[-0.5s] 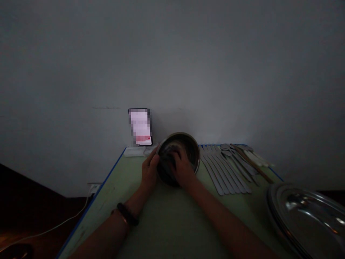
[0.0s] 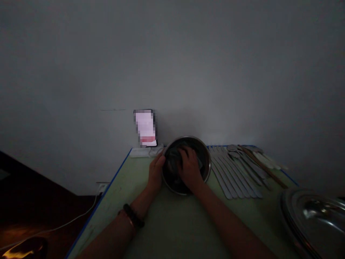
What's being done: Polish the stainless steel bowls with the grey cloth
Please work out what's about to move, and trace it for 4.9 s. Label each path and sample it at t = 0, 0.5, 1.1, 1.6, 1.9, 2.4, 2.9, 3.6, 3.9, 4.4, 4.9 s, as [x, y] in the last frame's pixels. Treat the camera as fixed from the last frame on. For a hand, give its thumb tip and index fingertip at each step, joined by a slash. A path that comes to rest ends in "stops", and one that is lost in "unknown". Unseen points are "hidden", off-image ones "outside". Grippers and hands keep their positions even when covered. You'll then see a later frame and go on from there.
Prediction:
grey cloth: [179, 161] [181, 162] [182, 162] [173, 168] [182, 163] [177, 162] [173, 165] [173, 166] [182, 158] [183, 158] [170, 163]
right hand: [176, 159]/[175, 150] [174, 159]/[172, 155] [182, 153]/[183, 148] [172, 159]/[172, 155] [183, 149]/[185, 147] [174, 165]/[171, 154] [172, 166]/[171, 156] [171, 169]/[171, 159] [179, 158]/[178, 152] [177, 160]/[178, 150] [171, 162]/[166, 162]

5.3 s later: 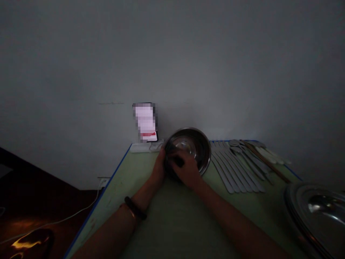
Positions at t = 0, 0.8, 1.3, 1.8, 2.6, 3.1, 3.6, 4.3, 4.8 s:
round stainless steel bowl: [187, 154] [183, 154] [184, 159] [184, 157] [187, 162] [187, 163] [189, 167] [181, 158] [176, 160]
grey cloth: [173, 157] [180, 170] [197, 142] [196, 147] [173, 150] [175, 142] [181, 142] [190, 125] [184, 131]
right hand: [170, 159]/[166, 156] [178, 177]/[172, 172] [197, 144]/[193, 137] [199, 149]/[196, 144] [178, 151]/[173, 146] [181, 139]/[172, 132] [186, 139]/[181, 132] [193, 124]/[191, 122] [193, 131]/[185, 114]

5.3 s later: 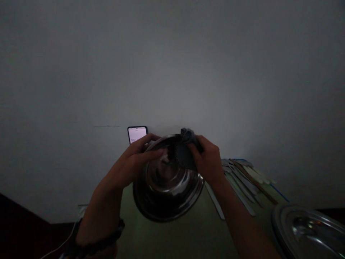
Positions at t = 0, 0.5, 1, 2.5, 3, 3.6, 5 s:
round stainless steel bowl: [168, 178] [174, 169] [182, 162] [172, 190] [172, 190] [174, 192] [170, 171]
grey cloth: [186, 148] [195, 145] [200, 144] [179, 158] [179, 159] [181, 157] [190, 151]
left hand: [165, 151]/[164, 144] [165, 145]/[170, 132] [176, 155]/[172, 133] [169, 149]/[167, 157] [169, 151]/[167, 156] [170, 150]/[170, 153] [161, 145]/[156, 150]
right hand: [188, 143]/[185, 140] [198, 138]/[197, 138] [203, 138]/[200, 138] [178, 152]/[180, 150] [181, 150]/[180, 152] [181, 151]/[181, 151] [187, 146]/[187, 145]

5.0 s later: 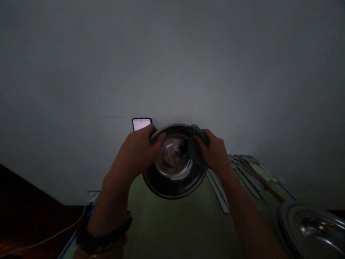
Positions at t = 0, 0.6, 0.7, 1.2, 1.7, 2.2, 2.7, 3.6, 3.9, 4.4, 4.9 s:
round stainless steel bowl: [175, 161] [176, 166] [177, 175] [178, 176] [185, 173] [187, 171] [185, 165] [189, 172] [188, 176] [184, 171] [187, 180]
grey cloth: [196, 142] [195, 145] [189, 147] [187, 147] [194, 148] [197, 145] [199, 143] [198, 144] [195, 147] [197, 145] [192, 150]
left hand: [166, 134]/[161, 140] [170, 137]/[168, 139] [175, 143]/[172, 145] [175, 143]/[171, 145] [177, 142]/[171, 149] [178, 139]/[174, 144] [173, 135]/[169, 140] [176, 139]/[172, 144] [179, 143]/[173, 148] [176, 139]/[172, 141] [177, 146]/[172, 149]
right hand: [193, 137]/[192, 137] [193, 138]/[191, 138] [188, 142]/[186, 139] [187, 142]/[185, 139] [193, 143]/[193, 143] [195, 139]/[196, 139] [198, 136]/[199, 137] [197, 138]/[199, 140] [193, 141]/[194, 140] [195, 140]/[196, 141] [189, 144]/[192, 144]

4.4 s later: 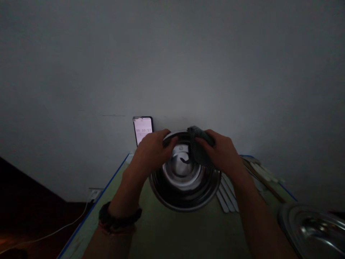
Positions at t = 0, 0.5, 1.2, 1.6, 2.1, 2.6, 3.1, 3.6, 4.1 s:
round stainless steel bowl: [185, 171] [188, 180] [190, 182] [189, 172] [180, 166] [179, 143] [181, 163] [186, 171] [177, 153]
grey cloth: [198, 145] [193, 150] [194, 150] [199, 146] [197, 141] [200, 144] [198, 139] [200, 141] [197, 138]
left hand: [177, 138]/[173, 141] [178, 146]/[173, 148] [177, 147]/[173, 147] [172, 145]/[166, 152] [172, 137]/[181, 144] unknown
right hand: [197, 140]/[198, 141] [191, 144]/[194, 144] [191, 143]/[195, 144] [196, 139]/[199, 141] [197, 133]/[199, 132] [203, 134]/[202, 139] [199, 133]/[199, 136] [202, 134]/[202, 139] [202, 130]/[200, 135]

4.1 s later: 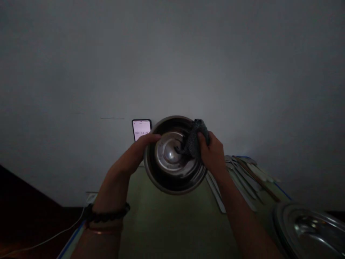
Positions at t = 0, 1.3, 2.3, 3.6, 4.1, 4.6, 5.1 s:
round stainless steel bowl: [176, 155] [170, 169] [177, 178] [175, 176] [174, 175] [172, 174] [171, 173]
grey cloth: [195, 140] [189, 163] [178, 166] [159, 172] [162, 189] [181, 173] [164, 189]
left hand: [158, 137]/[164, 142] [157, 173]/[163, 178] [162, 175]/[170, 167] [151, 165]/[169, 166] [153, 167]/[163, 174] [158, 174]/[159, 159] [156, 173]/[155, 159]
right hand: [200, 133]/[198, 137] [190, 159]/[191, 159] [182, 163]/[177, 162] [159, 171]/[160, 160] [163, 197]/[159, 190] [184, 177]/[178, 172] [169, 190]/[165, 183]

